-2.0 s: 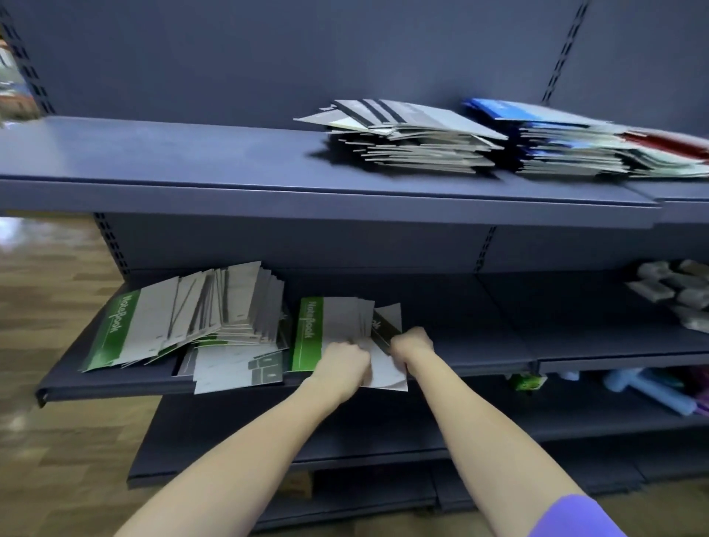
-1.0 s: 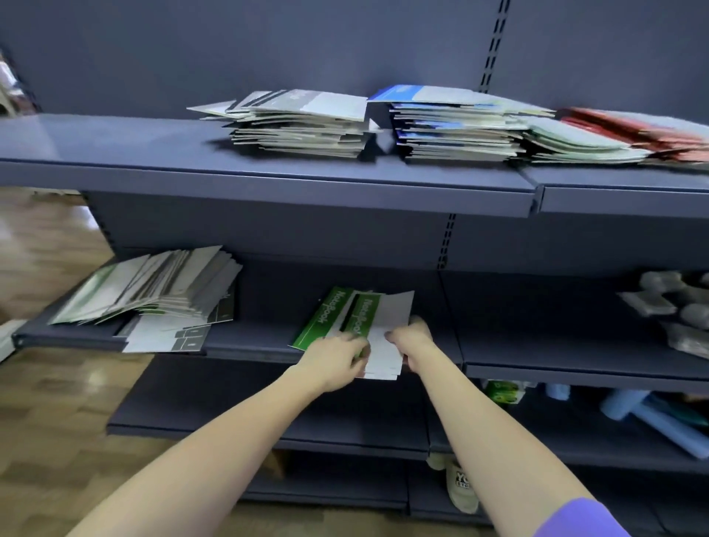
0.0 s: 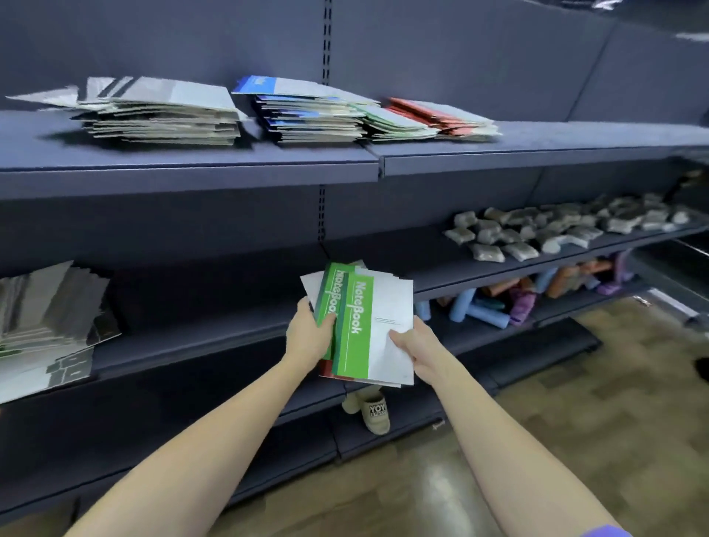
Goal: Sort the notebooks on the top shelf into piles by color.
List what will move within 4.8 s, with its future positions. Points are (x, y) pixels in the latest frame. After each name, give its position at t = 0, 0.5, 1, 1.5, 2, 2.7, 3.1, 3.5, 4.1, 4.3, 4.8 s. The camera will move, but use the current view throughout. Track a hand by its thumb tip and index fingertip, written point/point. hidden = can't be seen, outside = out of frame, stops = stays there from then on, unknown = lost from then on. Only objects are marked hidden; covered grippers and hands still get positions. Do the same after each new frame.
green and white notebook: (374, 329) (431, 299) (482, 210) (421, 121) (397, 112) (389, 126) (389, 126) hidden hidden hidden hidden
green and white notebook: (336, 299) (347, 242) (361, 172) (380, 83) (322, 54) (329, 58) (373, 84) (386, 115) (381, 128) hidden hidden
green and white notebook: hidden hidden hidden hidden hidden hidden (351, 42) (350, 43) (351, 39) (356, 57) (399, 89)
gray and white notebook: (314, 286) (395, 242) (442, 128) (373, 9) outside (289, 4) (289, 22) (288, 22) (292, 20) (296, 41) (328, 77)
red and white notebook: (332, 371) (401, 357) (446, 276) (370, 166) (310, 107) (317, 110) (315, 114) (314, 117) stops
left hand: (331, 314)/(315, 299) (401, 279)/(392, 256) (452, 181)/(429, 142) (366, 63)/(360, 21) (281, 28)/(290, 18) (291, 42)/(296, 34) (291, 56)/(284, 41) (289, 57)/(282, 40) (294, 52)/(288, 33) (290, 56)/(281, 35) (289, 59)/(289, 47)
right hand: (390, 337)/(386, 321) (446, 314)/(440, 299) (481, 224)/(486, 215) (434, 129)/(442, 126) (425, 102)/(427, 99) (343, 83)/(358, 88) (404, 96)/(410, 91) (405, 110)/(409, 107) (345, 88)/(362, 92) (364, 95)/(374, 95) (393, 110)/(402, 103)

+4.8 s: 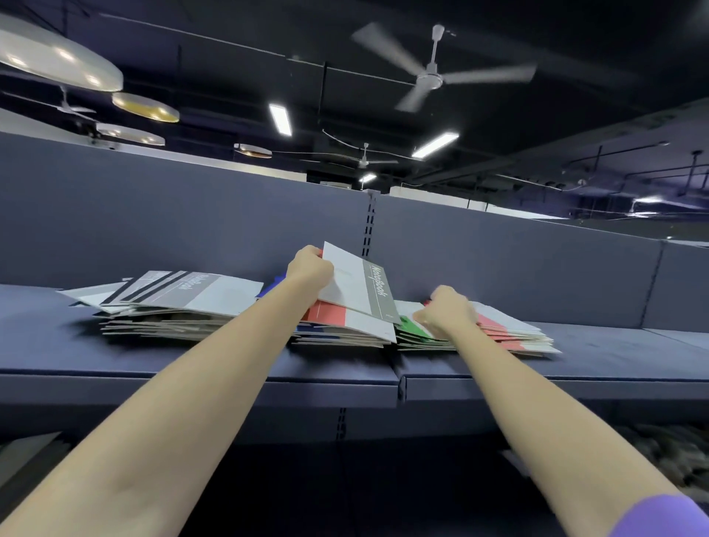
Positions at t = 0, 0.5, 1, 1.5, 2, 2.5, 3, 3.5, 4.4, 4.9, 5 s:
gray and white notebook: (357, 283) (361, 285) (276, 252) (224, 264) (225, 209) (213, 278) (214, 229) (192, 212) (89, 297) (14, 308) outside
red and white notebook: (343, 319) (341, 319) (227, 272) (113, 279) (136, 290) (130, 305) (144, 300) (57, 283) outside (5, 270) (42, 258)
left hand: (321, 268)/(324, 258) (320, 261)/(314, 248) (200, 223)/(202, 207) (59, 237)/(79, 221) (91, 249)/(110, 235) (93, 262)/(115, 249) (99, 268)/(118, 261) outside outside outside outside
right hand: (423, 317)/(433, 311) (377, 297)/(397, 296) (312, 256)/(319, 255) (243, 254)/(248, 250) (262, 209)/(257, 200) (268, 268)/(239, 271) (257, 234)/(253, 242) (202, 223)/(205, 237) (78, 301)/(81, 303) (129, 266)/(100, 280) (126, 241)/(123, 258)

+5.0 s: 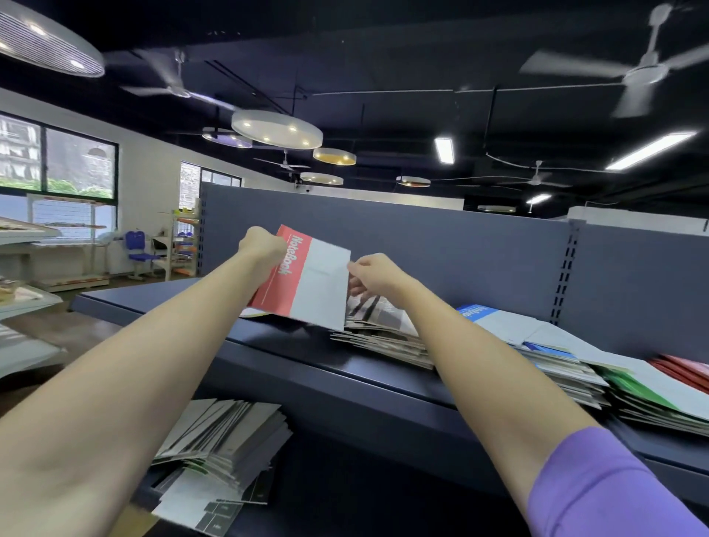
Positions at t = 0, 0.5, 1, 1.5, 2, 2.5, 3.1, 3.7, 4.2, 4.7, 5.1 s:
gray and white notebook: (253, 313) (253, 313) (253, 313) (253, 313) (253, 313) (280, 309) (272, 311) stops
red and white notebook: (302, 278) (490, 296) outside outside outside outside outside outside hidden hidden hidden
left hand: (268, 251)/(276, 255) (432, 276)/(436, 282) (669, 338)/(671, 343) (671, 339)/(680, 347) (444, 282)/(449, 286) (306, 316)/(308, 314) (296, 337)/(297, 344) (236, 518)/(244, 512) (199, 507)/(216, 488) (187, 468)/(210, 433) (199, 462)/(209, 440)
right hand: (351, 268)/(347, 281) (520, 289)/(526, 291) outside outside (506, 295)/(488, 295) (341, 308)/(333, 309) (329, 344)/(318, 344) outside outside/(251, 534) (230, 481)/(235, 474) (221, 470)/(236, 464)

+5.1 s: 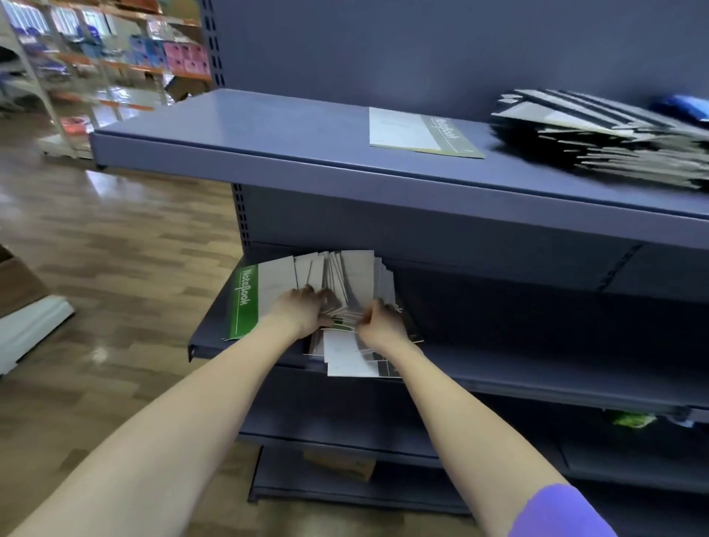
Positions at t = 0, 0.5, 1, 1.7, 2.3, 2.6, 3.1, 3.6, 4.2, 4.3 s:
bunch of green and white notebooks: hidden (350, 315) (390, 315) (385, 328) (380, 330) (389, 337) (392, 339) (388, 343) stops
left hand: (332, 320)/(325, 297) (314, 314)/(336, 295) (417, 352)/(414, 340) (326, 321)/(313, 304) (297, 309)/(306, 304) (374, 331)/(377, 331) (337, 323)/(332, 304) (335, 315)/(316, 304) (321, 312)/(318, 301) (321, 311)/(319, 302)
right hand: (361, 322)/(368, 313) (374, 335)/(371, 331) (414, 320)/(399, 328) (400, 349)/(410, 339) (393, 349)/(405, 335) (412, 338)/(402, 338) (416, 353)/(416, 341) (411, 356)/(412, 348) stops

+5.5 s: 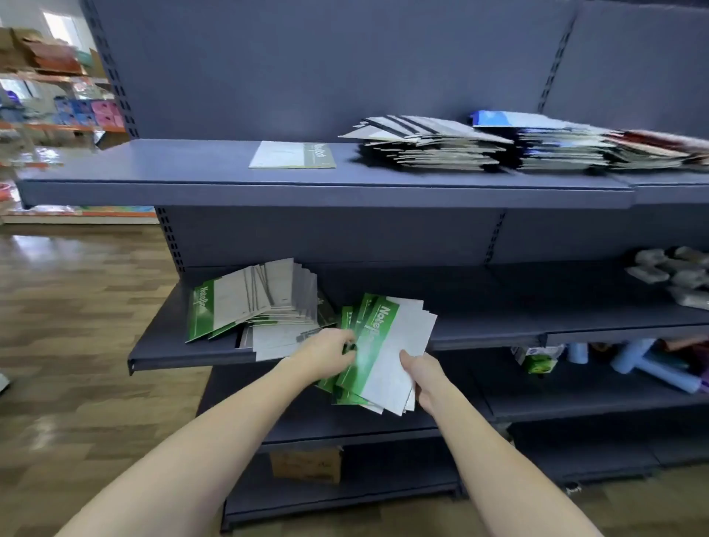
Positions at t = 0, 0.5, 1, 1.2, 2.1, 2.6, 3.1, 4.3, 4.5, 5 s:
bunch of green and white notebooks: (382, 352) (539, 332) outside (706, 227) (581, 92) (562, 109) (547, 118) (542, 117) stops
green and white notebook: hidden hidden hidden hidden (674, 104) (646, 146) (635, 142) (640, 142) (643, 143) (677, 93)
left hand: (355, 351)/(354, 340) (506, 310)/(490, 317) (688, 246)/(655, 242) (703, 197)/(687, 193) (568, 69)/(553, 66) (539, 92)/(544, 87) (534, 103)/(518, 104) (529, 105)/(513, 108) stops
right hand: (400, 356)/(397, 354) (561, 326)/(554, 331) outside outside outside (627, 131)/(642, 144) (638, 168)/(619, 147) (649, 154)/(622, 145) (669, 171)/(621, 146) (676, 60)/(689, 70)

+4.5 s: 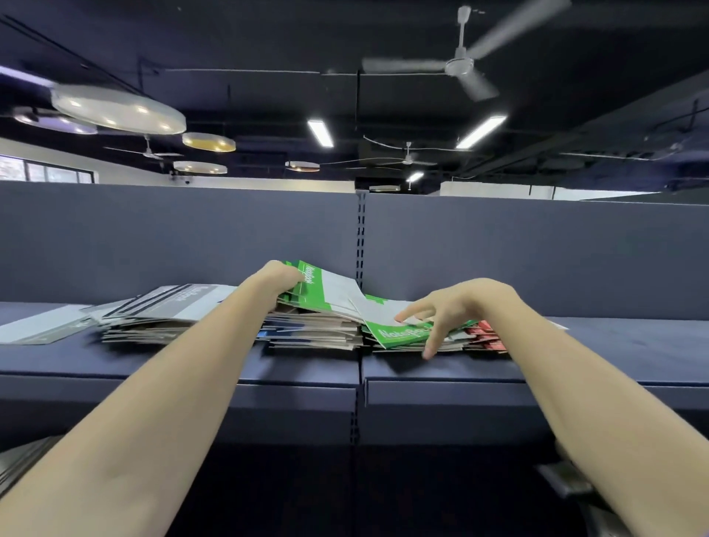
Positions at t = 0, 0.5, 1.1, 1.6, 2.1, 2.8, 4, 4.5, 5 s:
bunch of green and white notebooks: (323, 291) (324, 291) (323, 289) (311, 249) (367, 281) (328, 264) (345, 279) (330, 274) (367, 276)
green and white notebook: (408, 323) (417, 275) (399, 315) (400, 316) (412, 331) hidden hidden hidden hidden
green and white notebook: hidden hidden hidden hidden (381, 280) (412, 315) (406, 324) hidden hidden
green and white notebook: hidden hidden hidden hidden hidden hidden (353, 280) (423, 309) (413, 328)
left hand: (301, 280)/(291, 281) (300, 278)/(289, 281) (301, 277)/(290, 278) (280, 247)/(283, 248) (352, 255)/(333, 257) (302, 254)/(293, 249) (321, 264)/(311, 261) (311, 266)/(300, 258) (346, 261)/(331, 256)
right hand: (422, 361)/(396, 324) (404, 246)/(421, 255) (381, 307)/(395, 305) (380, 315)/(389, 310) (401, 302)/(410, 303) (456, 315)/(445, 314) (416, 283)/(415, 307) (466, 311)/(473, 312) (401, 297)/(429, 303)

